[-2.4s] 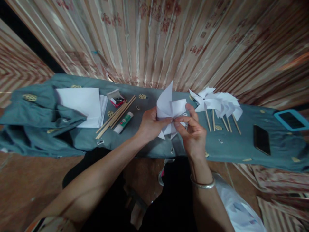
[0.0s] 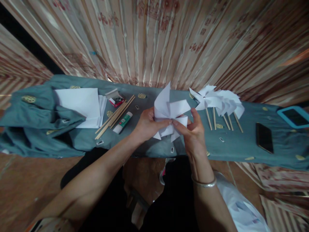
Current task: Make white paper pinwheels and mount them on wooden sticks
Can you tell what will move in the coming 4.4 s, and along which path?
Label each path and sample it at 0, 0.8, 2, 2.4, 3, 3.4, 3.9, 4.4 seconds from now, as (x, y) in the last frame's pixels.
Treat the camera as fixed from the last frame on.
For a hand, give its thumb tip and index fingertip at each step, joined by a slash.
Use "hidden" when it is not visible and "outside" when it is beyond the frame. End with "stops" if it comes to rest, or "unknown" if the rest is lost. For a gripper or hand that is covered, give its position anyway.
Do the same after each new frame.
left hand: (174, 122)/(169, 116) (173, 123)/(169, 118) (172, 121)/(168, 120) (171, 121)/(167, 120) stops
right hand: (174, 121)/(190, 106) (172, 121)/(186, 108) (172, 121)/(185, 107) (172, 121)/(184, 107) (172, 120)/(182, 108) (171, 120)/(180, 111) (170, 120)/(180, 112) (170, 120)/(179, 113)

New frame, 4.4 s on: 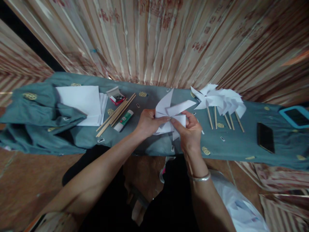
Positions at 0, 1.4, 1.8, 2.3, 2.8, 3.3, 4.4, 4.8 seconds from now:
right hand: (171, 118)/(180, 112) (170, 119)/(179, 114) (171, 120)/(179, 113) (171, 119)/(179, 113) (170, 120)/(178, 115) (170, 120)/(177, 115) stops

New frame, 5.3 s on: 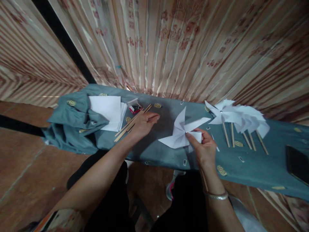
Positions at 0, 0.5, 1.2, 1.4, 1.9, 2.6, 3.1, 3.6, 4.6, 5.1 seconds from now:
white paper pinwheel: (184, 131) (184, 132) (188, 137) (185, 148) (192, 152) (205, 159) (188, 163) (181, 161) (208, 160) (213, 163)
wooden stick: hidden (137, 119) (157, 118) (167, 134) (181, 138) (184, 144) (180, 134) (181, 138) (186, 145) (189, 147)
left hand: (159, 117)/(160, 118) (145, 114)/(146, 114) (163, 114)/(166, 111) (178, 128)/(175, 124) (192, 139)/(187, 136) (192, 144)/(193, 143) (187, 135)/(186, 133) (193, 134)/(188, 133) (192, 147)/(195, 143) (192, 148)/(196, 146)
right hand: (187, 133)/(193, 130) (187, 134)/(192, 130) (193, 139)/(199, 133) (195, 150)/(199, 144) (206, 154)/(208, 146) (211, 161)/(216, 150) (203, 166)/(199, 154) (197, 165)/(192, 154) (213, 160)/(216, 152) unknown

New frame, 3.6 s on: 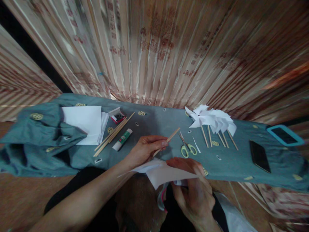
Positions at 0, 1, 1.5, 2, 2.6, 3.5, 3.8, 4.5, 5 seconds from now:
white paper pinwheel: (162, 173) (187, 167) (191, 169) (195, 171) (175, 156) (151, 164) stops
wooden stick: (161, 148) (167, 154) (169, 156) (172, 156) (159, 178) (145, 203) stops
left hand: (171, 143)/(168, 142) (172, 155)/(174, 151) (172, 157)/(175, 155) (173, 158)/(175, 156) (167, 161)/(167, 159) (154, 181)/(150, 182) (153, 181)/(150, 182) (154, 179)/(152, 182) (152, 184)/(155, 186)
right hand: (177, 174)/(170, 164) (191, 166)/(191, 159) unknown

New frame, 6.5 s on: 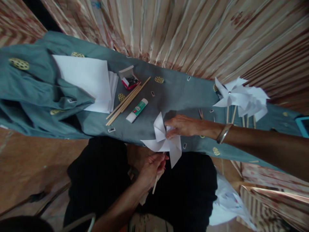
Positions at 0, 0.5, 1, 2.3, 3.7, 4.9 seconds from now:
white paper pinwheel: (165, 139) (165, 139) (166, 140) (215, 59) (212, 69) (213, 75)
wooden stick: (159, 169) (159, 169) (159, 171) (198, 116) (193, 109) (192, 113)
left hand: (168, 154)/(169, 160) (167, 153)/(168, 160) (168, 156)/(169, 161) (216, 98)/(208, 102) (199, 112)/(192, 108) (199, 116)/(193, 111)
right hand: (167, 138)/(170, 135) (166, 137)/(168, 135) (167, 139)/(169, 136) (219, 110)/(204, 110) (210, 111)/(200, 114) (206, 107)/(201, 114)

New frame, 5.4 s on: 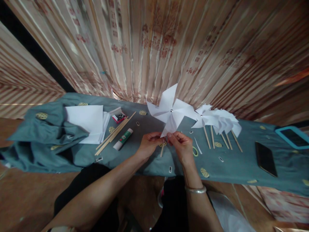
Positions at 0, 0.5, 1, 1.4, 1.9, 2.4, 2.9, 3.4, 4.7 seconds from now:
white paper pinwheel: (171, 111) (177, 119) (176, 116) (172, 113) (171, 111) (173, 113) (176, 116) (177, 117) (171, 112)
left hand: (171, 139)/(167, 137) (172, 146)/(167, 141) (171, 144)/(167, 139) (169, 141)/(165, 137) (169, 140)/(165, 137) (170, 140)/(166, 138) (171, 145)/(168, 140) (171, 145)/(167, 141) (167, 140)/(164, 136)
right hand: (169, 133)/(170, 142) (201, 127)/(202, 123) (193, 129)/(192, 130) (182, 131)/(181, 134) (175, 133)/(173, 137) (168, 134)/(168, 139) (198, 127)/(198, 127) (196, 127)/(195, 127) (177, 132)/(177, 135)

